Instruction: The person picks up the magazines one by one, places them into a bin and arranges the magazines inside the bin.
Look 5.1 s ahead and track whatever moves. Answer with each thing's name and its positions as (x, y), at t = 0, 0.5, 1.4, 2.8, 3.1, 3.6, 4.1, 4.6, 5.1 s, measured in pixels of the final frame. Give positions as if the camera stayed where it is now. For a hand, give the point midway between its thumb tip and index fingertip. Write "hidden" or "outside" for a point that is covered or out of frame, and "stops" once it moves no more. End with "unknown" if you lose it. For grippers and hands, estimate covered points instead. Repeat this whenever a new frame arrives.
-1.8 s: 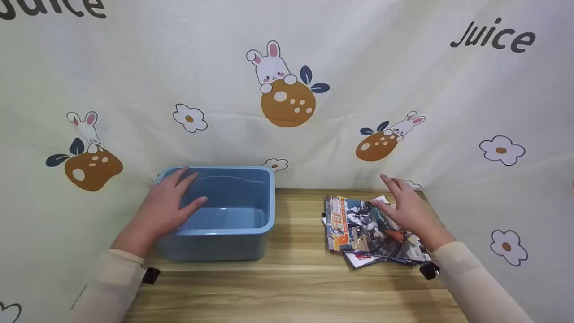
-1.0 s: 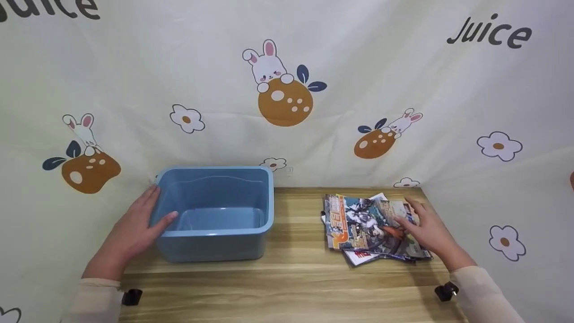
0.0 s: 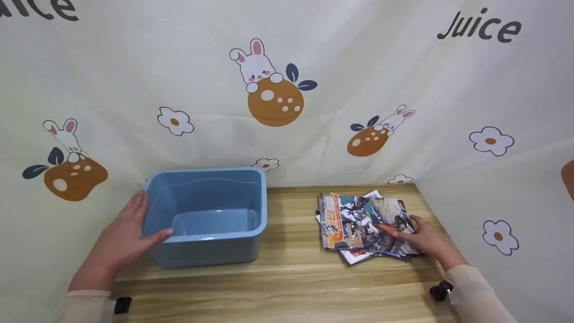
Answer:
anime-cover magazine with orange title: (365, 223) (368, 222) (375, 222) (350, 192) (333, 186) (302, 181) (271, 180) (249, 185) (229, 191)
right hand: (400, 227) (400, 228) (408, 225) (380, 196) (367, 189) (336, 181) (304, 180) (279, 184) (254, 189)

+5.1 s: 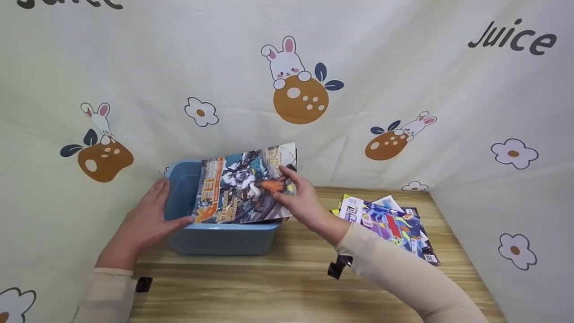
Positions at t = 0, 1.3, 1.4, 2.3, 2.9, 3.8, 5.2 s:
anime-cover magazine with orange title: (248, 184) (229, 193) (229, 193) (236, 199) stops
right hand: (272, 183) (243, 190) (242, 190) (306, 194) (367, 219) (406, 234) (407, 217)

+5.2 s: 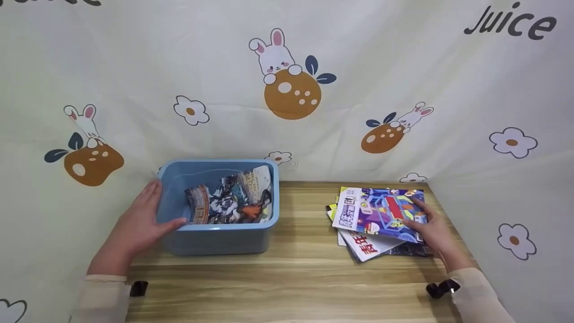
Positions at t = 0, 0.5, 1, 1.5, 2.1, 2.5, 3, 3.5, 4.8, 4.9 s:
colorful purple cartoon magazine: (380, 214) (373, 202) (359, 192) (340, 184) (304, 182) (279, 183) (252, 183) (233, 186) (228, 205) (226, 204)
right hand: (405, 210) (400, 201) (388, 191) (371, 182) (336, 175) (309, 175) (281, 173) (261, 173) (255, 172) (264, 173)

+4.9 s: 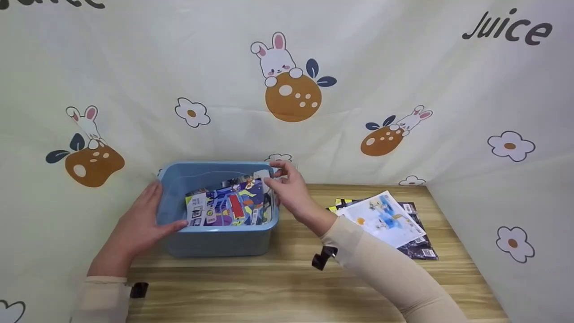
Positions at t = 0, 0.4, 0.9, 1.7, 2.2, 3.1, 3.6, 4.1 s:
right hand: (264, 175) (291, 186) (321, 198) (375, 209) (389, 213) (386, 214) (389, 212) (392, 212)

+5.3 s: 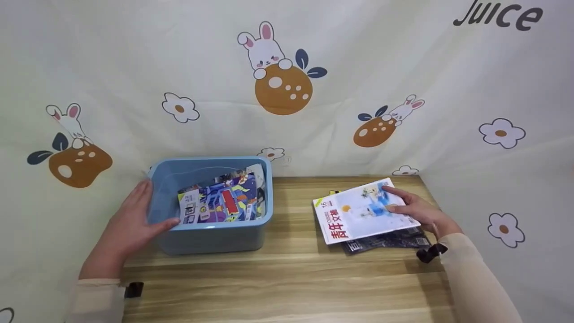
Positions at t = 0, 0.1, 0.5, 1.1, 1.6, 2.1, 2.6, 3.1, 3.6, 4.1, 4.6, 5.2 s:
white magazine with red title: (365, 210) (363, 208) (352, 196) (340, 186) (329, 180) (303, 179) (277, 178) (256, 178) (240, 183) (225, 186) (216, 188) (206, 191)
right hand: (382, 200) (382, 197) (375, 188) (366, 178) (357, 173) (334, 169) (308, 168) (285, 168) (268, 171) (252, 174) (242, 174) (232, 177)

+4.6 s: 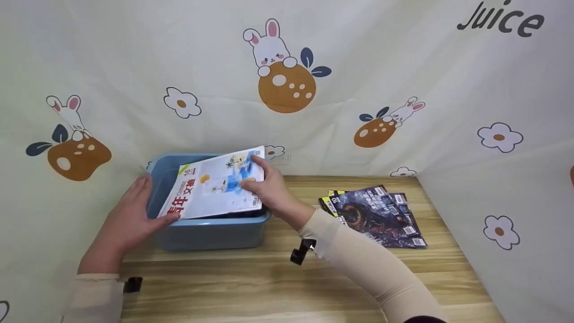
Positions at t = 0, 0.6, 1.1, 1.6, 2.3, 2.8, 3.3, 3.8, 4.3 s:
white magazine with red title: (216, 185) (206, 187) (207, 189) (216, 200) stops
right hand: (242, 171) (232, 174) (231, 171) (245, 169) (326, 191) (377, 201) (384, 209) stops

